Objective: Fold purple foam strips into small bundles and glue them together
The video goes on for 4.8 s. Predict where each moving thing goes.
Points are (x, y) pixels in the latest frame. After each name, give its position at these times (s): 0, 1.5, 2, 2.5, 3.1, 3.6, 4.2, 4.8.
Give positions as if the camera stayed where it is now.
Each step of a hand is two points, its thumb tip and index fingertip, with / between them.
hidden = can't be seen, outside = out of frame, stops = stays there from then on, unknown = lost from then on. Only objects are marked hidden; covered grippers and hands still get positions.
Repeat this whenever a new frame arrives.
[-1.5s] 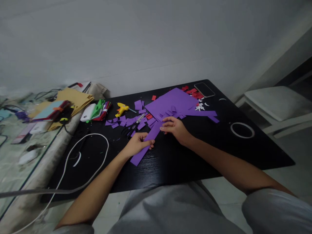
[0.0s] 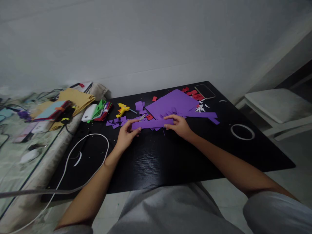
purple foam strips: (152, 124) (152, 128) (162, 146) (161, 143) (155, 156) (150, 159) (143, 160) (144, 154)
left hand: (142, 129)/(139, 121) (138, 129)/(139, 128) (148, 139)/(150, 137) (148, 134)/(144, 126) (151, 133)/(148, 139) (154, 137)/(151, 137) (156, 145)/(154, 143) (156, 142)/(152, 140)
right hand: (163, 125)/(164, 119) (164, 134)/(161, 129) (154, 145)/(152, 147) (153, 143)/(153, 144) (151, 146)/(150, 143) (156, 138)/(153, 131) (158, 146)/(157, 142) (156, 140)/(156, 134)

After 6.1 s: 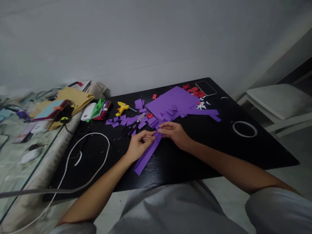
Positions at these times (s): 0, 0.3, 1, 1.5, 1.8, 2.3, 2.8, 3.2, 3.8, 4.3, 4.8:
purple foam strips: (149, 151) (167, 156) (172, 162) (172, 163) (172, 164) (172, 164) (171, 166) (169, 158) (171, 157) (170, 154) (165, 146)
left hand: (156, 139)/(156, 134) (157, 140)/(159, 136) (156, 137)/(155, 136) (157, 139)/(155, 137) (157, 139)/(155, 137) (157, 139)/(155, 138) (156, 137)/(155, 140) (153, 135)/(152, 139) (152, 134)/(151, 138) (154, 133)/(152, 138) (148, 129)/(145, 134)
right hand: (159, 131)/(160, 127) (160, 129)/(160, 125) (157, 139)/(156, 132) (156, 140)/(156, 133) (157, 140)/(156, 134) (157, 141)/(156, 134) (156, 142)/(156, 135) (153, 136)/(153, 142) (153, 138)/(153, 143) (152, 140)/(153, 144) (152, 140)/(154, 144)

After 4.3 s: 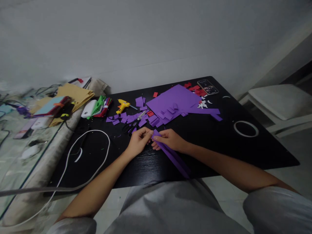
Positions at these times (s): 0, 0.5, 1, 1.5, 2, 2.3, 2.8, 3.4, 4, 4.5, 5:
purple foam strips: (170, 153) (165, 145) (160, 140) (160, 139) (157, 138) (156, 136) (154, 135) (155, 138) (154, 135) (150, 132) (150, 133)
left hand: (154, 132)/(152, 136) (148, 127)/(145, 132) (154, 132)/(151, 137) (153, 132)/(150, 137) (156, 135)/(152, 142) (154, 134)/(151, 140) (154, 134)/(151, 140) (157, 136)/(152, 144) (155, 133)/(151, 141) (152, 130)/(149, 135) (153, 131)/(149, 137)
right hand: (153, 138)/(153, 142) (152, 138)/(154, 142) (153, 136)/(152, 142) (152, 138)/(153, 143) (152, 138)/(153, 144) (153, 138)/(153, 144) (153, 139)/(154, 144) (191, 91)/(193, 90) (165, 113)/(165, 109) (150, 134)/(150, 140) (154, 140)/(153, 145)

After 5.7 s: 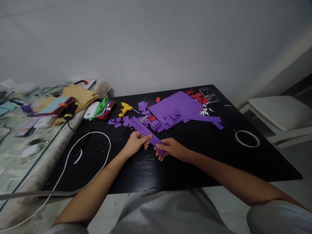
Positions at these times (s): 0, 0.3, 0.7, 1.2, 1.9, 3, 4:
purple foam strips: (148, 135) (144, 132) (150, 152) (145, 155) (142, 160) stops
left hand: (154, 136)/(149, 143) (156, 139)/(152, 145) (153, 137)/(153, 136) (160, 141)/(157, 140) (160, 140)/(159, 145) (157, 140)/(157, 146) (160, 142)/(157, 146)
right hand: (155, 145)/(155, 150) (156, 144)/(155, 148) (164, 135)/(167, 137) (160, 136)/(161, 140) (159, 141)/(159, 138) (159, 145)/(158, 140) (160, 143)/(159, 141)

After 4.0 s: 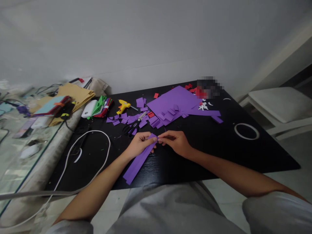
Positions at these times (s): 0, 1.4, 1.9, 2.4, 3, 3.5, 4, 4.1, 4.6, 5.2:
purple foam strips: (141, 159) (140, 160) (141, 162) (143, 160) (143, 160) (146, 156) (147, 156) (149, 154) (152, 148) (153, 149)

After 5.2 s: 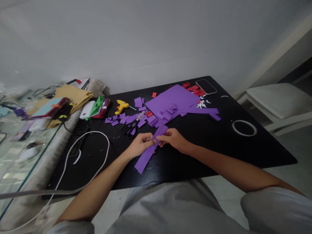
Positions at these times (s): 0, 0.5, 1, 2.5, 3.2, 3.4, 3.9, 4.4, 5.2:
purple foam strips: (152, 148) (159, 131) (162, 131) (158, 132) (152, 140) (159, 126) (158, 119) (152, 124) (169, 158)
left hand: (158, 141)/(155, 144) (156, 137)/(151, 141) (157, 137)/(154, 142) (157, 141)/(153, 142) (157, 138)/(153, 142) (153, 136)/(149, 139) (144, 126)/(141, 129) (136, 121)/(135, 124) (153, 134)/(154, 131)
right hand: (156, 138)/(156, 139) (163, 125)/(165, 127) (156, 136)/(157, 136) (165, 122)/(166, 125) (163, 124)/(166, 126) (170, 115)/(173, 118) (174, 112)/(176, 115) (167, 128)/(163, 126) (158, 141)/(154, 137)

